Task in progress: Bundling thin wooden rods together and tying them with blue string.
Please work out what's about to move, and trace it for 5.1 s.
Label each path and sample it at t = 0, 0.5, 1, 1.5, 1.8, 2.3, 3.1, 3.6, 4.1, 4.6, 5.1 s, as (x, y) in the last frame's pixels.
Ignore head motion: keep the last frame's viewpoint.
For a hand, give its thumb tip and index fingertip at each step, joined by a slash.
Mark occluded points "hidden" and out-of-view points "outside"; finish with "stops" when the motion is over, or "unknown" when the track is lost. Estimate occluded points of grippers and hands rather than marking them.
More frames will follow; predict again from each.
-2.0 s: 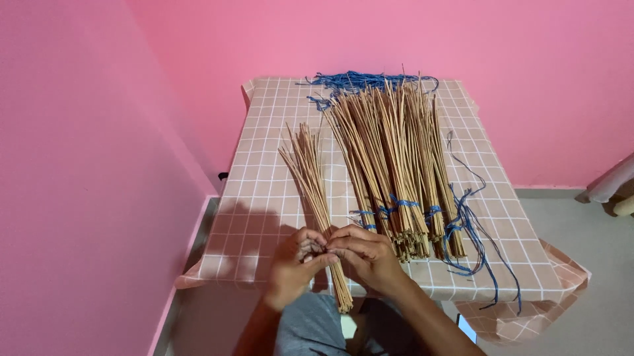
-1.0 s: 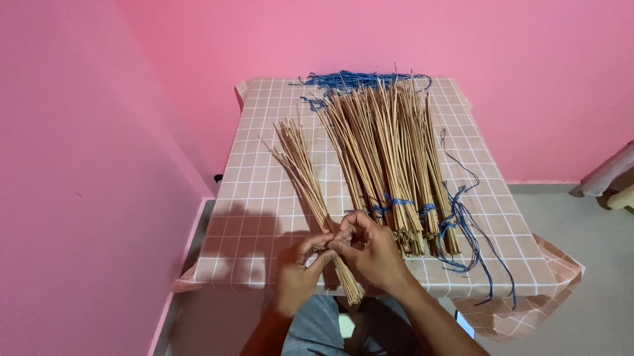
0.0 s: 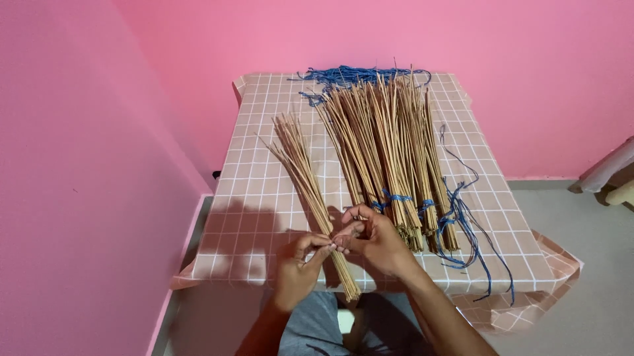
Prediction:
bundle of thin wooden rods: (316, 202) (317, 203) (316, 205) (316, 207) (314, 207) (312, 206) (309, 206) (308, 207) (309, 203) (399, 122) (397, 148)
piece of blue string: (335, 246) (332, 252) (332, 253) (328, 258) (327, 256) (327, 252) (323, 252) (322, 250) (323, 248) (419, 175) (413, 185)
left hand: (331, 248)/(329, 244) (329, 245)/(325, 246) (331, 249)/(324, 251) (327, 257)/(323, 256) (328, 258)/(322, 253) (323, 257)/(314, 259) (322, 256)/(316, 251) (314, 255)/(314, 251) (316, 255)/(310, 238) (307, 253)/(301, 236) (310, 253)/(307, 242)
right hand: (341, 241)/(341, 225) (340, 248)/(342, 239) (336, 258)/(334, 245) (335, 260)/(333, 256) (334, 259)/(336, 260) (332, 252)/(328, 253) (325, 247)/(319, 245) (332, 243)/(334, 244) (320, 284)/(315, 244) (418, 204)/(425, 163) (428, 194)/(421, 182)

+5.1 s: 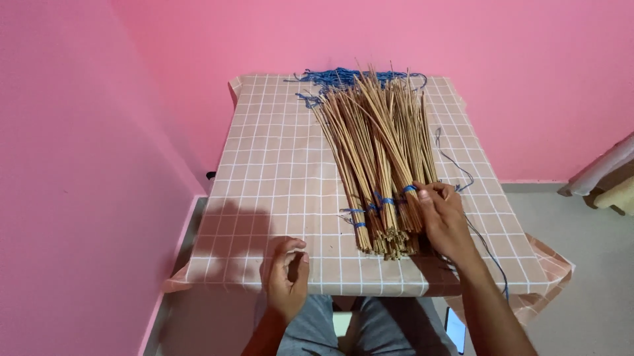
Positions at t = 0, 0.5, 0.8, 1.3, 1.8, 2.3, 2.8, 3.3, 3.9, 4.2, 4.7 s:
bundle of thin wooden rods: (392, 150) (401, 154) (404, 153) (431, 150) (302, 162) (312, 161) (316, 162) (310, 164) (291, 169) (291, 163) (290, 163)
piece of blue string: (408, 188) (414, 188) (421, 192) (435, 201) (325, 244) (333, 253) stops
left hand: (305, 255)/(302, 244) (306, 256)/(305, 244) (308, 257)/(306, 247) (308, 254)/(307, 241) (314, 202)/(325, 198) (326, 210)/(322, 189) (331, 213)/(322, 194) (327, 211)/(323, 197) (309, 209)/(326, 196) stops
right hand: (423, 197)/(417, 184) (440, 189)/(434, 184) (407, 181)/(421, 179) (435, 187)/(435, 188) (369, 256)/(364, 237) (345, 265)/(346, 253) (347, 266)/(346, 247) (347, 252)/(354, 244) (356, 250)/(345, 237) (346, 251)/(346, 231) (348, 241)/(343, 237)

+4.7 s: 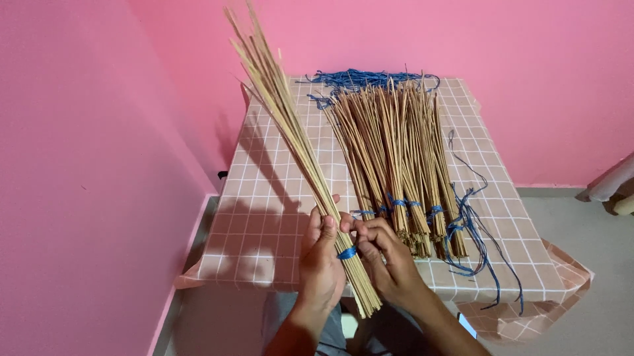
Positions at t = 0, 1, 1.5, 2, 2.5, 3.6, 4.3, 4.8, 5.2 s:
bundle of thin wooden rods: (305, 166) (306, 161) (292, 162) (292, 167) (291, 174) (300, 176) (288, 180) (285, 176) (292, 174)
piece of blue string: (347, 253) (346, 252) (346, 250) (349, 241) (364, 259) (374, 248) (501, 201) (487, 206) (493, 212)
piece of blue string: (398, 203) (398, 203) (398, 203) (398, 203) (398, 203) (398, 203) (398, 203) (398, 203) (415, 213)
left hand: (328, 214)/(339, 199) (331, 215)/(342, 218) (319, 217)/(331, 195) (318, 209)/(329, 190) (314, 205)/(325, 190) (324, 217)/(331, 199) (289, 192)/(283, 184) (287, 193)/(279, 175) (297, 196)/(280, 179)
right hand: (362, 246)/(357, 241) (361, 255)/(361, 245) (363, 252)/(357, 221) (354, 273)/(354, 248) (373, 289)/(356, 268) (394, 251)/(378, 263) (490, 183)/(502, 196) (466, 186)/(484, 185) (386, 208)/(407, 178)

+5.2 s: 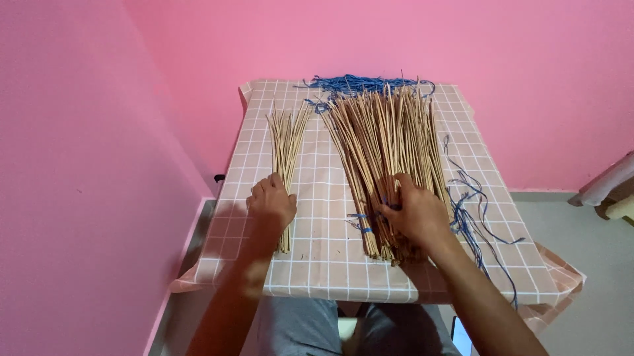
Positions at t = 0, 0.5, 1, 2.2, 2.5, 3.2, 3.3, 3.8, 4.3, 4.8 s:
bundle of thin wooden rods: (391, 169) (416, 170) (329, 189) (310, 191) (281, 184) (252, 162) (281, 166) (290, 168) (297, 174) (294, 179)
bundle of thin wooden rods: hidden hidden (393, 171) (393, 171) (393, 171) (393, 171) (393, 171) (393, 171) (397, 172) (410, 169)
piece of blue string: (407, 214) (428, 227) (362, 277) (362, 281) (353, 273) (560, 270) (549, 238) (478, 216) (492, 250) (492, 250)
piece of blue string: hidden hidden (407, 205) (407, 205) (407, 205) (407, 205) (407, 205) (407, 205) (410, 207) (428, 202)
left hand: (291, 198)/(273, 182) (337, 202)/(319, 175) (353, 217)/(361, 204) (334, 223)/(345, 207) (318, 220)/(326, 201) (275, 186)/(282, 174) (291, 186)/(297, 177) (296, 193)/(295, 166) (306, 198)/(305, 187) (354, 209)/(333, 183)
right hand: (379, 209)/(399, 179) (420, 222)/(425, 193) (396, 277)/(394, 257) (369, 279)/(362, 277) (382, 289)/(364, 283) (571, 271)/(554, 278) (552, 219)/(547, 236) (462, 194)/(474, 188) (405, 220)/(422, 222) (427, 214)/(424, 219)

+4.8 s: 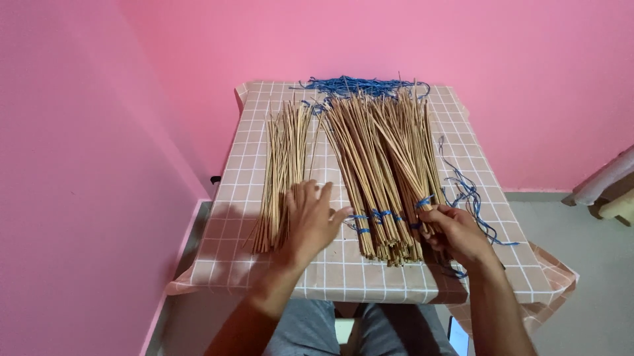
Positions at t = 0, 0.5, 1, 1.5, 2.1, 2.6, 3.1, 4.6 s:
bundle of thin wooden rods: (406, 168) (403, 173) (356, 181) (339, 183) (280, 170) (284, 152) (290, 173) (288, 180)
bundle of thin wooden rods: hidden hidden hidden (372, 173) (372, 173) (372, 173) (372, 173) (379, 192)
piece of blue string: (424, 202) (421, 225) (381, 251) (367, 258) (396, 286) (526, 189) hidden hidden
piece of blue string: hidden hidden hidden (385, 211) (385, 211) (385, 211) (385, 211) (392, 244)
left hand: (351, 209)/(330, 183) (389, 189)/(395, 192) (375, 190)/(374, 197) (355, 190)/(358, 205) (299, 172)/(310, 185) (291, 169)/(278, 161) (294, 190)/(281, 164) (380, 218)/(376, 209)
right hand: (424, 213)/(421, 218) (412, 243)/(413, 250) (381, 263)/(384, 265) (379, 262)/(378, 259) (425, 292)/(416, 297) (530, 169)/(526, 173) (433, 192)/(439, 185) (393, 253)/(394, 229)

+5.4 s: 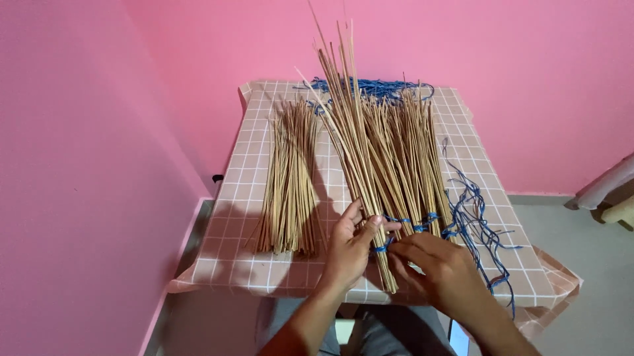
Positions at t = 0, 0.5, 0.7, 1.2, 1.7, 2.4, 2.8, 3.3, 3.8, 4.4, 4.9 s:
bundle of thin wooden rods: (361, 170) (355, 173) (352, 174) (345, 169) (315, 170) (283, 156) (317, 158) (314, 170) (315, 168) (308, 173) (294, 173)
bundle of thin wooden rods: hidden hidden hidden hidden (388, 180) (388, 180) (388, 180) (388, 180) (389, 179) (417, 192) (444, 197)
piece of blue string: (381, 247) (380, 249) (375, 246) (374, 243) (369, 243) (585, 274) (513, 192) (501, 204) stops
left hand: (377, 216)/(360, 196) (372, 222)/(353, 200) (367, 217)/(363, 196) (365, 216)/(345, 193) (344, 205)/(349, 193) (309, 185)/(306, 167) (332, 182)/(319, 168) (318, 192)/(319, 170) (323, 202)/(326, 187) (318, 204)/(316, 179) (301, 202)/(300, 180)
right hand: (396, 263)/(393, 248) (393, 252)/(395, 243) (391, 257)/(392, 250) (387, 249)/(382, 243) (389, 271)/(373, 257) (601, 279)/(567, 275) (513, 164)/(514, 166) (432, 200)/(435, 197) (394, 219)/(409, 216) (429, 241)/(429, 226) (448, 265)/(456, 241)

